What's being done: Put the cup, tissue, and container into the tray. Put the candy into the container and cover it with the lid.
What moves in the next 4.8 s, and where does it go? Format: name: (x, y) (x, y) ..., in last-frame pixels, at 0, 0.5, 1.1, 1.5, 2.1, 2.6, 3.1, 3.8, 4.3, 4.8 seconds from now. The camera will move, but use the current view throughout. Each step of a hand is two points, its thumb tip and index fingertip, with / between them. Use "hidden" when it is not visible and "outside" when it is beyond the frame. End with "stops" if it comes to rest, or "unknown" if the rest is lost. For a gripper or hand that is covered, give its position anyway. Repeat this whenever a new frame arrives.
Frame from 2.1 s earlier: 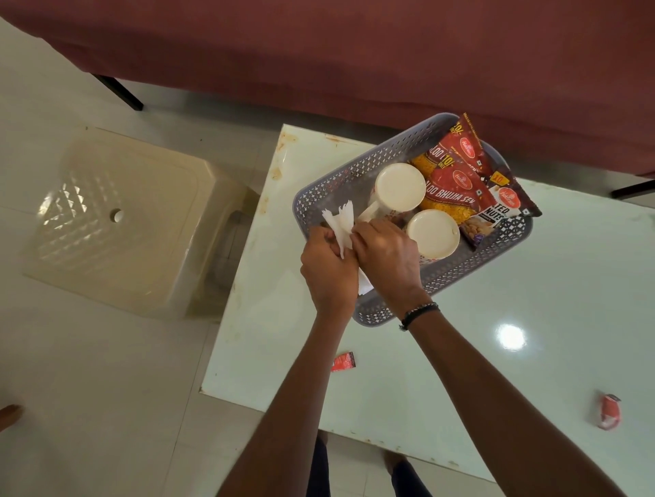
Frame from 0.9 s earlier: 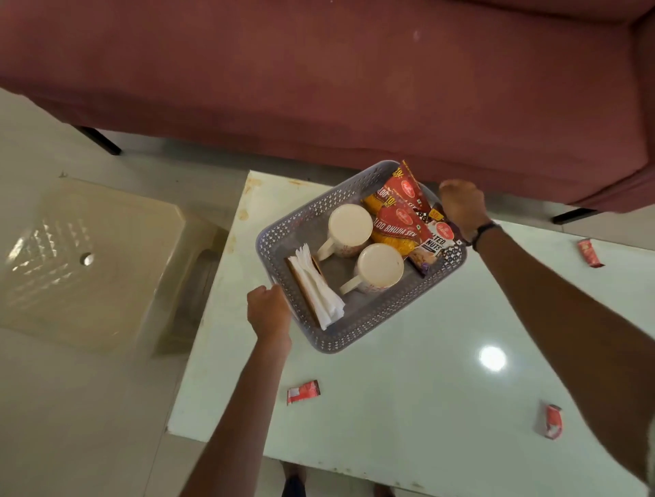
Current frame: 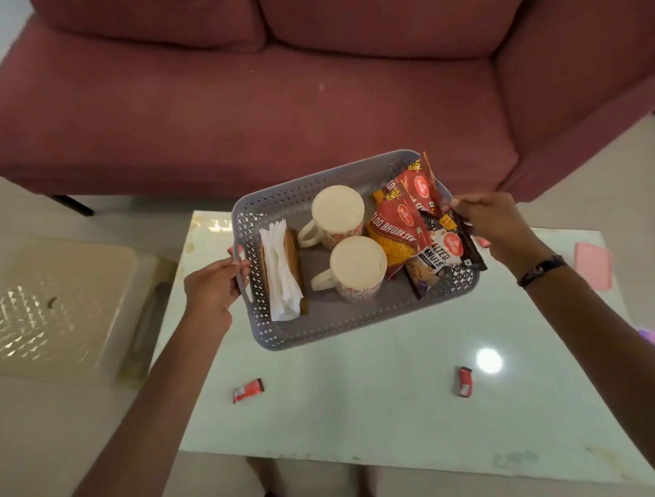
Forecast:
grey perforated plastic tray: (353, 250) (417, 316) (392, 317) (392, 325) (391, 324) (373, 322) stops
clear plastic container: (591, 271) (591, 271) (591, 271) (591, 271) (591, 271) (591, 271) (602, 266) (575, 367) (562, 359) (549, 352)
pink container lid: (594, 266) (594, 266) (594, 266) (594, 266) (594, 266) (594, 266) (608, 262) (578, 365) (593, 357) (589, 356)
left hand: (240, 263)/(243, 260) (313, 304)/(313, 297) (309, 306)/(309, 301) (310, 311)/(309, 306) (320, 307)/(315, 291) (487, 310)/(494, 296) (569, 326)/(569, 314) (558, 347)/(565, 352) (552, 331)/(584, 341) (564, 340)/(544, 338)
right hand: (452, 201)/(442, 206) (523, 307)/(521, 311) (478, 310)/(470, 313) (481, 320)/(473, 321) (489, 321)/(482, 317) (552, 319)/(557, 302) (582, 269)/(618, 252) (571, 371)/(591, 344) (594, 364)/(598, 333) (606, 355)/(589, 332)

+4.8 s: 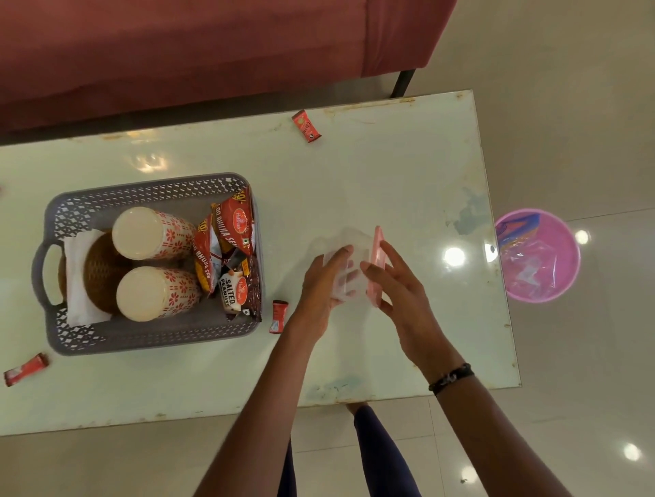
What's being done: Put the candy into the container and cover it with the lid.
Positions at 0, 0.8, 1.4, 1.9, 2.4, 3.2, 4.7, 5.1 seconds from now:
clear plastic container: (349, 266) (344, 242) stops
pink container lid: (377, 266) (409, 234) stops
red wrapped candy: (306, 126) (306, 126) (306, 126) (306, 126) (308, 157) (373, 234) hidden hidden
red wrapped candy: (26, 369) (26, 369) (26, 369) (26, 369) (26, 369) (26, 369) (45, 360) outside
left hand: (352, 251)/(348, 249) (319, 254)/(312, 250) (297, 333)/(294, 305) (292, 266)/(278, 234) (292, 272)/(281, 234) (319, 256)/(316, 230) (29, 376)/(24, 363) outside
right hand: (365, 266)/(378, 236) (419, 243)/(426, 229) (363, 300)/(363, 277) (313, 174)/(304, 149) (323, 176)/(309, 171) (376, 240)/(377, 232) outside outside

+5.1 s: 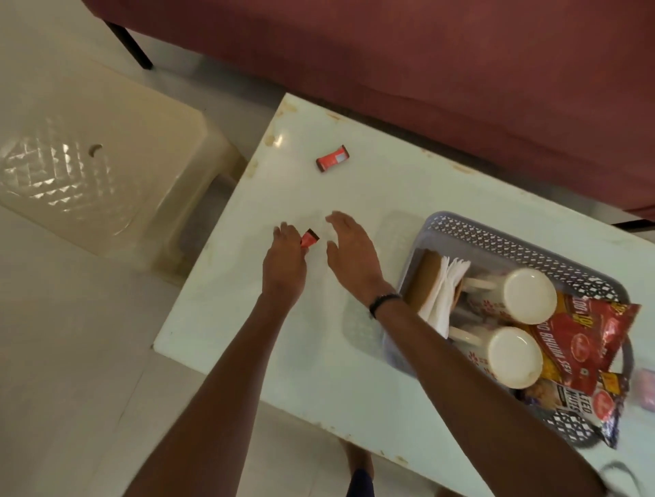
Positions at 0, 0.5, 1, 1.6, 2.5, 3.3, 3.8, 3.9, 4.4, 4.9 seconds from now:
pink container lid: outside outside outside outside outside outside outside outside (647, 384) (647, 387)
red wrapped candy: (308, 240) (309, 233) (290, 231) (444, 305) outside outside hidden hidden hidden hidden
red wrapped candy: (332, 158) (340, 168) (343, 259) (481, 313) outside outside hidden hidden hidden hidden
left hand: (302, 245)/(290, 229) (303, 236)/(289, 219) (295, 234)/(282, 230) (454, 311)/(455, 319) outside outside outside outside outside outside
right hand: (334, 242)/(329, 214) (332, 197)/(321, 169) (344, 254)/(334, 249) (491, 325)/(495, 308) outside outside outside outside outside outside

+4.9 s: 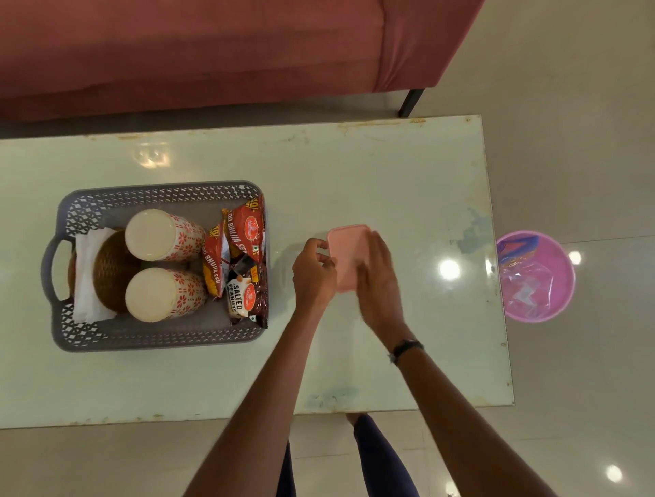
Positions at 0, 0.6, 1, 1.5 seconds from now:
clear plastic container: (348, 260) (351, 259) (326, 253) (294, 263)
pink container lid: (351, 257) (353, 258) (327, 252) (294, 261)
left hand: (331, 260)/(329, 246) (332, 241)/(331, 237) (349, 310)/(338, 277) (330, 330)/(308, 293)
right hand: (359, 260)/(372, 230) (370, 266)/(373, 252) (346, 264)/(351, 244) (310, 270)/(317, 249)

